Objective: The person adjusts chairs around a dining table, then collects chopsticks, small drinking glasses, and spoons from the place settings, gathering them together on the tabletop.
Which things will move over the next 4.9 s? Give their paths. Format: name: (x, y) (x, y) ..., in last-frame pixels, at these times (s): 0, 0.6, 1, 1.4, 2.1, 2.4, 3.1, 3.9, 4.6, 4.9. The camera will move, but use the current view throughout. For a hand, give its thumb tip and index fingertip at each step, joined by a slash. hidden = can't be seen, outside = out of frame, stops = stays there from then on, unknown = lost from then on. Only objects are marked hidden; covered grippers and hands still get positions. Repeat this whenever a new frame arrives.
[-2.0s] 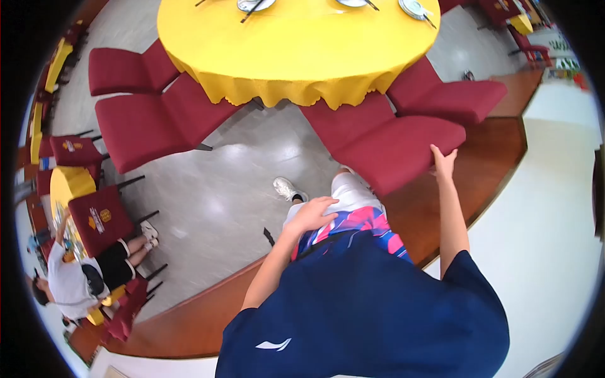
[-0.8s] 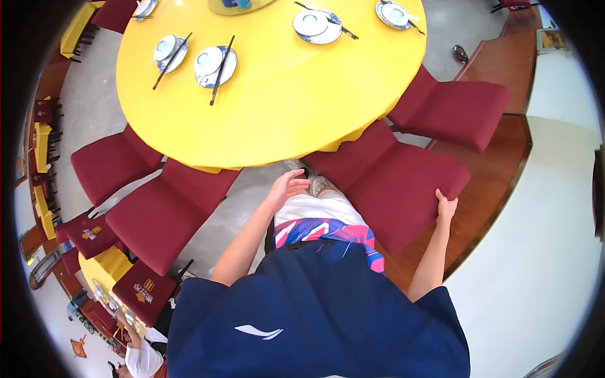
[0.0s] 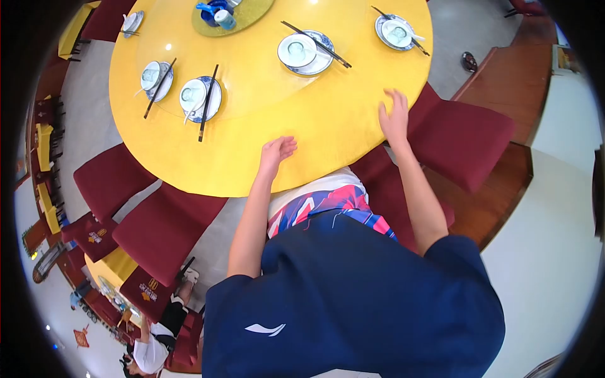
place setting (plate, bowl, glass, spoon, chopsticks): (305, 53) (306, 55) (318, 84) (330, 123) (327, 129) stops
place setting (plate, bowl, glass, spoon, chopsticks): (200, 99) (200, 99) (200, 99) (200, 99) (200, 99) (200, 99) (206, 94) (186, 147) stops
left hand: (282, 136)/(291, 138) (291, 69)/(289, 69) (300, 99)/(300, 99) (313, 140)/(313, 138) (293, 140)/(294, 138) (186, 157)/(191, 153) (185, 112)/(185, 111) (170, 160)/(171, 156) (158, 180)/(162, 176) (168, 258)/(168, 251)
right hand: (383, 104)/(388, 92) (323, 38)/(324, 38) (341, 71)/(341, 70) (354, 110)/(353, 108) (358, 109)/(358, 104) (286, 85)/(289, 78) (222, 86)/(226, 86) (202, 143)/(204, 140) (217, 160)/(225, 160) (286, 215)/(286, 220)

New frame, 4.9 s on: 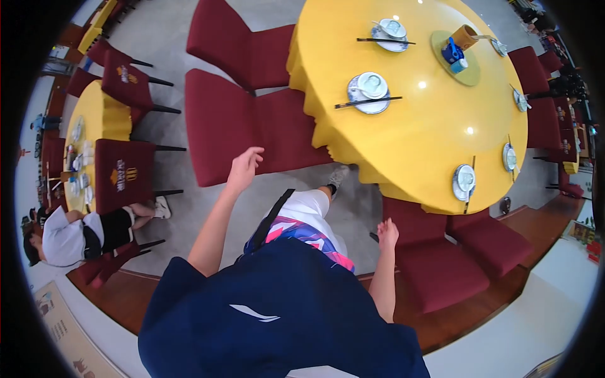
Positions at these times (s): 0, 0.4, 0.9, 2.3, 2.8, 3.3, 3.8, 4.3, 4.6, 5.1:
place setting (plate, bowl, glass, spoon, chopsticks): (390, 35) (390, 35) (390, 35) (390, 35) (390, 35) (390, 35) (390, 35) (390, 35) (389, 36) (374, 31)
left hand: (254, 156)/(261, 150) (222, 181)/(227, 172) (182, 191)/(189, 188) outside outside outside outside (377, 16)/(375, 20) (384, 25)/(382, 27) (369, 19)/(368, 22)
right hand: (391, 218)/(386, 222) (326, 262)/(324, 261) (274, 216)/(273, 218) (195, 8)/outside (193, 0)/outside outside (230, 13)/(232, 21) (396, 53)/(397, 60) (395, 52)/(395, 58) (378, 47)/(379, 51)

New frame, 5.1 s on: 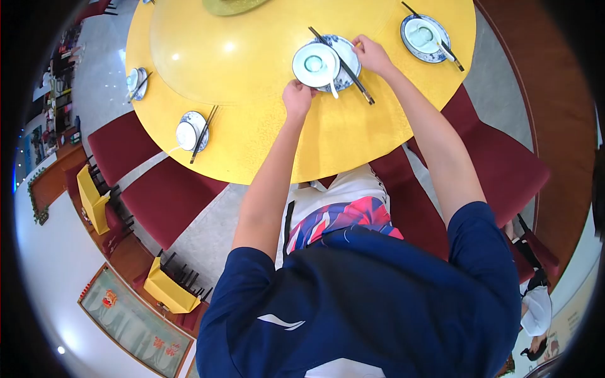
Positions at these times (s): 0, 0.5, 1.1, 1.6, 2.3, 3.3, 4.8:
place setting (plate, bowl, glass, spoon, chopsticks): (327, 64) (341, 111) (341, 118) stops
maroon dining chair: (170, 198) (170, 198) (170, 198) (170, 198) (170, 198) (160, 200) (157, 168)
maroon dining chair: (121, 146) (121, 146) (121, 146) (121, 146) (121, 146) (121, 146) (108, 151)
left hand: (306, 81)/(308, 82) (322, 129)/(323, 129) (311, 137)/(317, 133) (219, 215)/(224, 210) (207, 285)/(208, 282) (124, 200)/(123, 192) (86, 141)/(85, 137)
right hand: (352, 48)/(354, 45) (367, 95)/(367, 92) (381, 112)/(384, 105) (359, 220)/(358, 214) (244, 249)/(246, 246) (163, 237)/(167, 230) (108, 179)/(112, 174)

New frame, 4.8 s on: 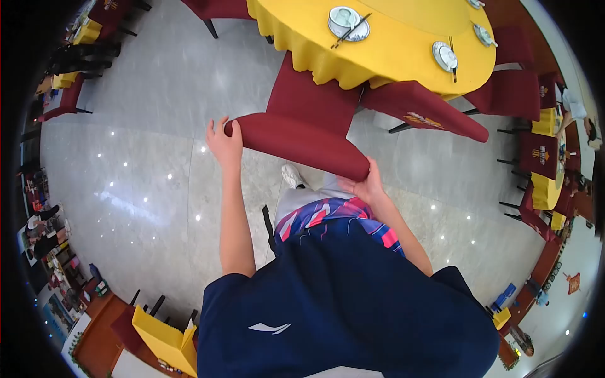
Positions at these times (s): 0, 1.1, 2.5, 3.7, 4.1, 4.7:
maroon dining chair: (302, 132) (298, 77) (288, 51) stops
maroon dining chair: (219, 9) (219, 9) (219, 9) outside outside outside
left hand: (232, 122)/(223, 118) (250, 54)/(251, 50) (133, 3)/(136, 4) outside outside outside
right hand: (363, 155)/(347, 159) (388, 101)/(375, 105) outside outside outside outside

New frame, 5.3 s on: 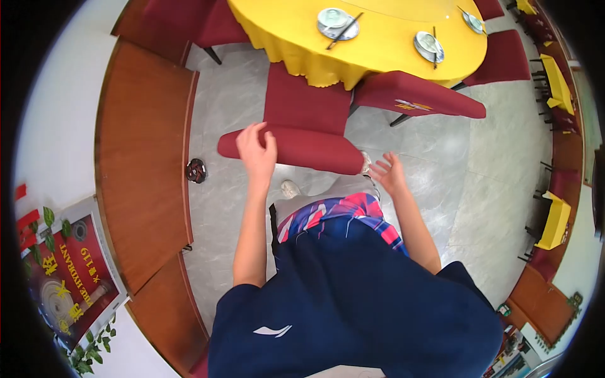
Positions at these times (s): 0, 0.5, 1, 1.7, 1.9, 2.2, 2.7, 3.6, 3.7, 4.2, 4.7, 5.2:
maroon dining chair: (298, 138) (297, 128) (296, 106) (254, 78) (261, 80) (270, 63) stops
maroon dining chair: (194, 21) (194, 21) (194, 21) (194, 21) (194, 21) (194, 21) (184, 3) outside outside outside outside outside
left hand: (269, 134)/(263, 124) (235, 125)/(233, 118) (240, 97)/(240, 91) (187, 86)/(193, 69) (167, 63)/(169, 55) (143, 27)/(142, 24) outside outside outside outside outside outside
right hand: (390, 152)/(383, 154) (359, 137)/(357, 136) (363, 108)/(361, 110) (260, 70)/(279, 80) (264, 70)/(276, 81) (266, 70)/(276, 81) (249, 77)/(249, 103) outside outside outside outside outside

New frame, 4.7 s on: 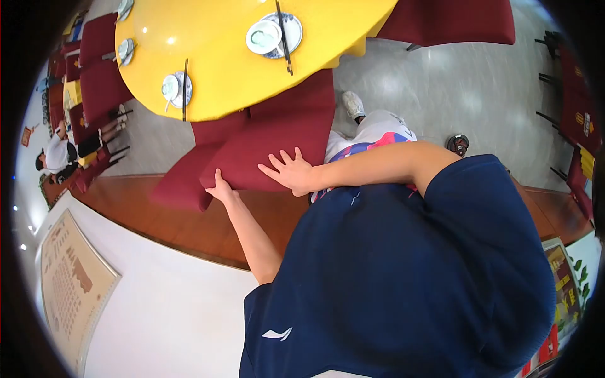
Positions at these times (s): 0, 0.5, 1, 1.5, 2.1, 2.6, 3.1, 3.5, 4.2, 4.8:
maroon dining chair: (276, 146) (258, 131) (257, 133) (261, 130) (261, 130) (261, 130) (261, 130) (261, 130) (261, 130) hidden
maroon dining chair: (194, 170) (194, 170) (194, 170) (177, 178) (171, 154) (169, 149) (171, 141) stops
maroon dining chair: (102, 90) (102, 90) (102, 90) (102, 90) (102, 90) (102, 90) (102, 90) (102, 90) (88, 90) (93, 80)
left hand: (218, 170)/(207, 174) (210, 144)/(197, 166) (183, 173)/(175, 177) (156, 194)/(156, 199) (148, 170)/(145, 180) (140, 174)/(146, 171) (119, 157)/(124, 155) (94, 143)/(98, 139) (77, 87)/(81, 82) (86, 66)/(90, 59)
right hand: (296, 187)/(262, 167) (287, 166)/(254, 140) (268, 167)/(246, 139) (185, 209)/(165, 194) (175, 182)/(163, 161) (168, 185)/(160, 158) (169, 177)/(166, 161) (126, 153)/(128, 141) (86, 115)/(86, 104) (85, 101)/(85, 91)

